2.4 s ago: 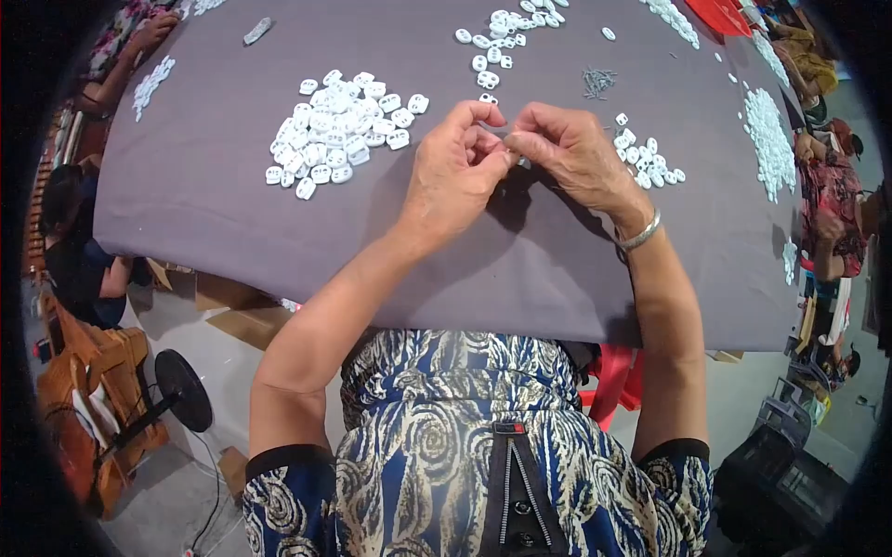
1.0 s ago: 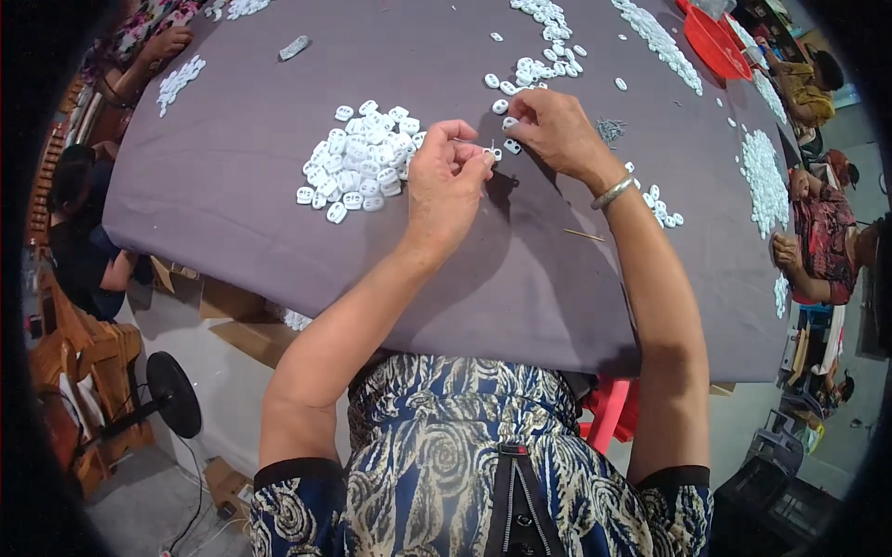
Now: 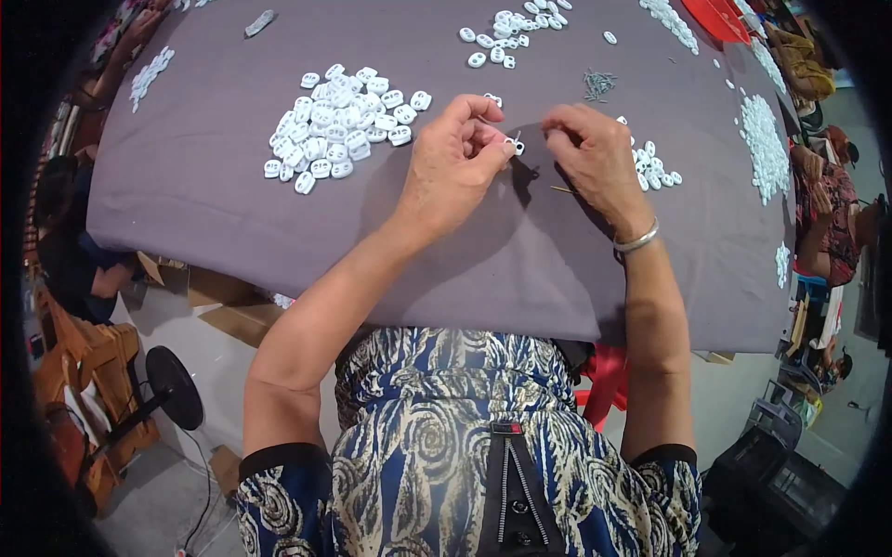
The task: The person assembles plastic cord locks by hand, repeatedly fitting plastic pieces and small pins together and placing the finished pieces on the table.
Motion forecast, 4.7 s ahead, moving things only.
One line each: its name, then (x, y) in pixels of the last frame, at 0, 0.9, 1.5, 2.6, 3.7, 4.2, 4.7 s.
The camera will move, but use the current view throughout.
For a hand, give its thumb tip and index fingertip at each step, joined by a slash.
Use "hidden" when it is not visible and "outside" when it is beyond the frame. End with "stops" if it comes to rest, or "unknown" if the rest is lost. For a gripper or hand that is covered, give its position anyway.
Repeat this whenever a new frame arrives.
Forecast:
white cord lock plunger: (514, 146) (512, 147) (513, 148) (528, 164) (525, 164) (523, 165) (518, 168)
white oval cord lock shell: hidden (540, 130) (542, 132) (534, 137) (528, 145) (522, 151) (518, 154)
small metal spring: (517, 136) (515, 136) (516, 137) (531, 153) (523, 156) hidden hidden
left hand: (509, 146)/(498, 122) (507, 146)/(498, 124) (508, 146)/(498, 125) (521, 161)/(512, 122) (515, 160)/(508, 126) (514, 159)/(514, 129) (506, 160)/(505, 135)
right hand: (553, 136)/(549, 127) (552, 133)/(558, 129) (557, 132)/(556, 135) (547, 137)/(545, 150) (542, 146)/(541, 152) (539, 153)/(536, 154) (533, 156)/(528, 156)

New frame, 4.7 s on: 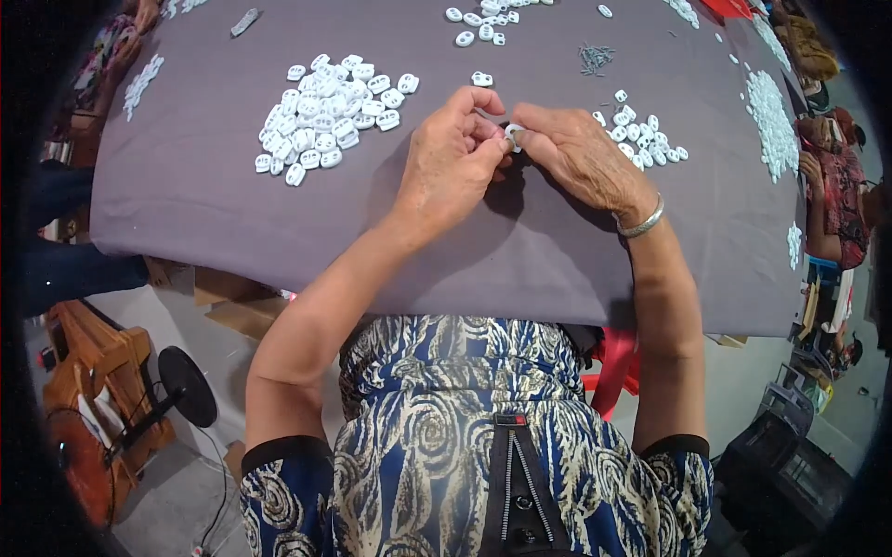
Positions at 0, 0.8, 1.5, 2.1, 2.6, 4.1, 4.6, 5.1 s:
white oval cord lock shell: (513, 132) (515, 125) (511, 135) (471, 173) hidden hidden hidden hidden
white cord lock plunger: (599, 118) (599, 118) (599, 118) (599, 118) (599, 118) (599, 118) (564, 119) (519, 122)
left hand: (502, 140)/(500, 114) (501, 132)/(495, 112) (502, 129)/(499, 110) (470, 105)/(513, 130) (424, 89)/(469, 125) (431, 95)/(421, 74) (495, 137)/(489, 121) (517, 141)/(506, 99)
right hand: (530, 134)/(526, 135) (506, 153)/(520, 123) (500, 154)/(520, 138) (459, 184)/(466, 156) (448, 180)/(452, 160) (619, 112)/(625, 110) (583, 111)/(590, 110) (528, 110)/(524, 110)

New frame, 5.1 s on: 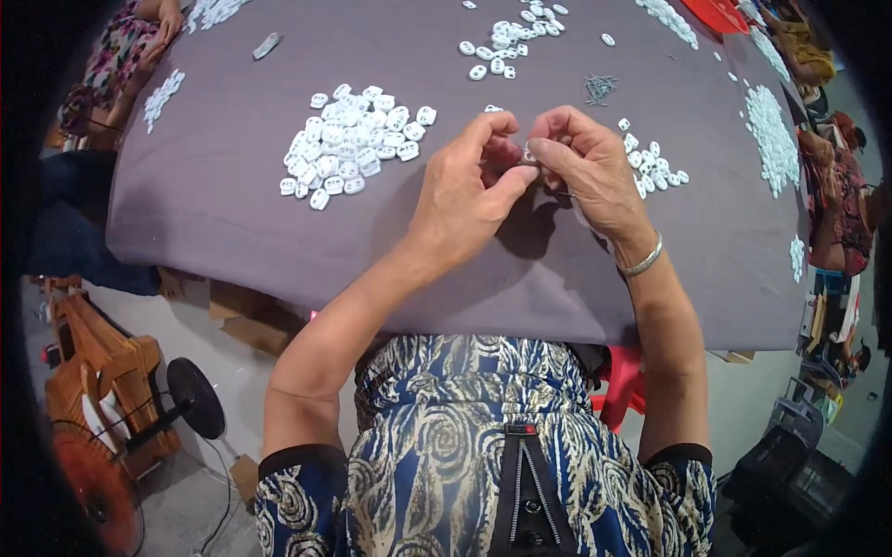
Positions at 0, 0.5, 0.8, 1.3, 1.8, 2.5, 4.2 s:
white cord lock plunger: (530, 153) (517, 148) (516, 149) (509, 145) (522, 157) (527, 165) (529, 169)
left hand: (528, 170)/(517, 130) (508, 153)/(505, 120) (512, 153)/(507, 118) (500, 148)/(495, 116) (512, 160)/(501, 128) (522, 165)/(513, 136) (522, 168)/(513, 140)
right hand: (538, 141)/(534, 141) (525, 150)/(524, 151) (525, 152)/(522, 159) (514, 153)/(516, 161) (619, 125)/(619, 122) (542, 142)/(535, 142) (531, 144)/(532, 158)

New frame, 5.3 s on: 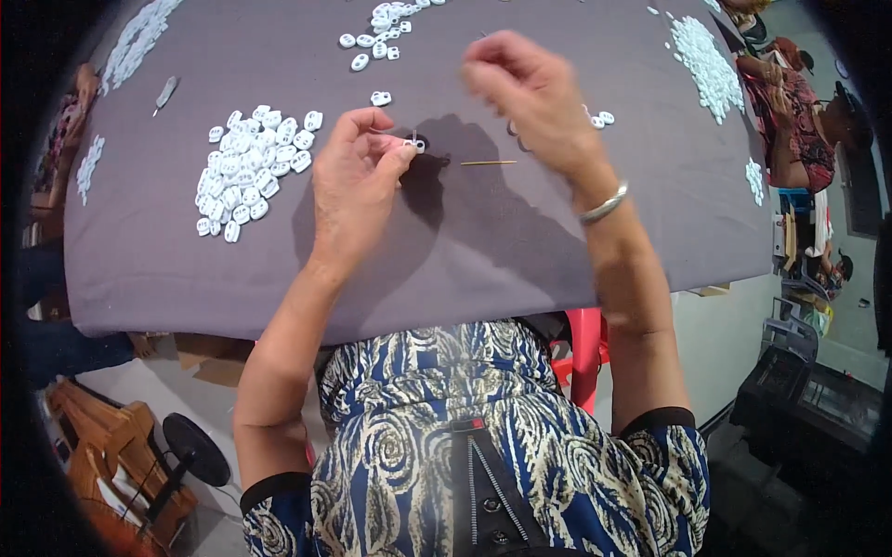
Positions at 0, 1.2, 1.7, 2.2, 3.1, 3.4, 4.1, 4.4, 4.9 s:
white oval cord lock shell: hidden (465, 116) (454, 103) (424, 120) (415, 127) (413, 130) (410, 136) (413, 136) (417, 141)
left hand: (408, 148)/(393, 122) (416, 148)/(401, 131) (419, 147)/(402, 123) (410, 147)/(397, 125) (410, 152)/(400, 125) (409, 152)/(399, 125) (408, 144)/(406, 131) (409, 145)/(407, 134) (409, 149)/(409, 138)
right hand: (466, 74)/(466, 74) (477, 108)/(476, 102) (460, 97)/(463, 98) (432, 109)/(433, 113) (426, 116)/(427, 118) (425, 118)/(424, 122) (423, 128)/(423, 131) (429, 143)/(428, 118) (417, 167)/(424, 133)

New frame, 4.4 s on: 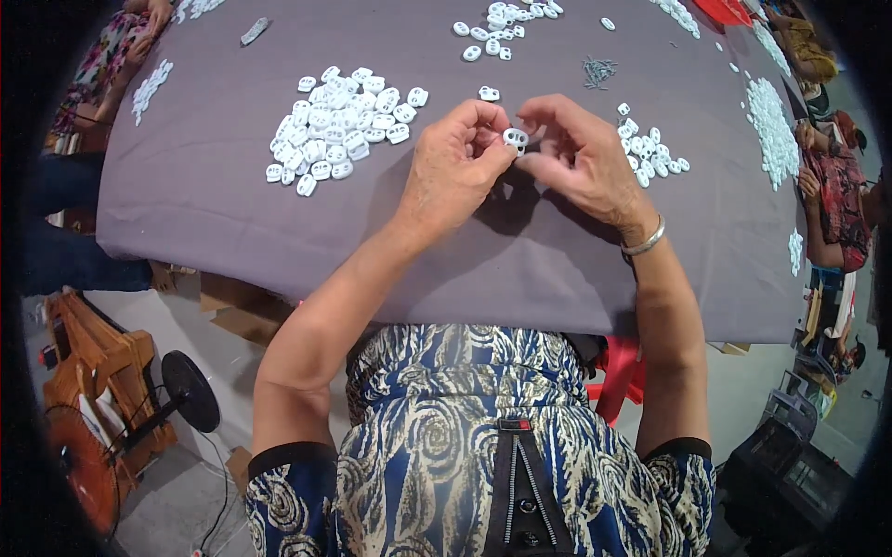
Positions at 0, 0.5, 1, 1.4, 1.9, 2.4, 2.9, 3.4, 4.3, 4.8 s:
white cord lock plunger: (519, 149) (525, 151) (522, 156) (526, 161) (518, 181) hidden hidden hidden hidden hidden
white oval cord lock shell: (514, 138) (517, 144) (515, 149) (521, 155) (509, 174) (504, 159) (499, 144) (494, 130) hidden hidden
white oval cord lock shell: hidden hidden (630, 163) (630, 163) (630, 163) (630, 163) (630, 163) (630, 163) (627, 161) (523, 134)
left hand: (510, 146)/(509, 134) (510, 149)/(511, 139) (510, 141)/(509, 133) (514, 143)/(518, 133) (492, 126)/(516, 127) (472, 128)/(503, 154) (475, 120)/(494, 147) (506, 130)/(500, 125) (483, 127)/(475, 115) (510, 143)/(511, 126)
right hand: (532, 149)/(533, 124) (511, 168)/(524, 138) (506, 168)/(524, 152) (503, 174)/(531, 161) (491, 198)/(510, 168) (464, 190)/(466, 179) (461, 190)/(469, 184) (488, 149)/(508, 142) (632, 163)/(635, 157) (532, 132)/(533, 134)

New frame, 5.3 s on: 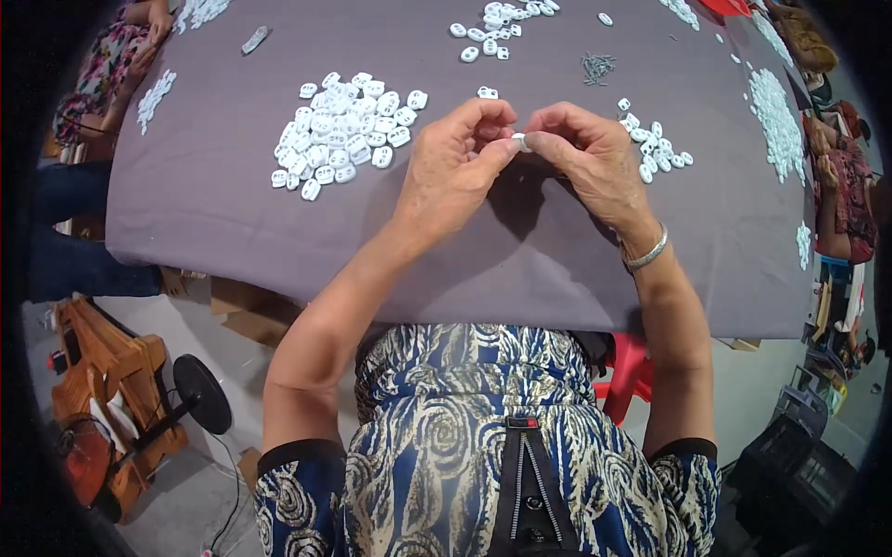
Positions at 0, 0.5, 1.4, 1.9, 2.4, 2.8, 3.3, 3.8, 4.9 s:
white oval cord lock shell: (520, 141) (521, 139) (518, 157) (517, 150) (517, 136) (508, 152) (503, 149) (504, 149) hidden
white cord lock plunger: hidden hidden hidden hidden hidden hidden hidden (611, 164) (534, 149)
left hand: (513, 142)/(513, 123) (511, 135)/(509, 120) (505, 159)/(510, 141) (509, 144)/(514, 140) (506, 133)/(510, 127) (502, 147)/(506, 144) (491, 144)/(486, 129) (492, 149)/(488, 135) (528, 160)/(530, 130)
right hand: (536, 134)/(530, 133) (539, 138)/(533, 130) (521, 156)/(533, 157) (580, 114)/(582, 115) (606, 79)/(613, 79) (617, 96)/(619, 99) (628, 161)/(627, 157) (630, 122)/(629, 118) (548, 148)/(551, 145)

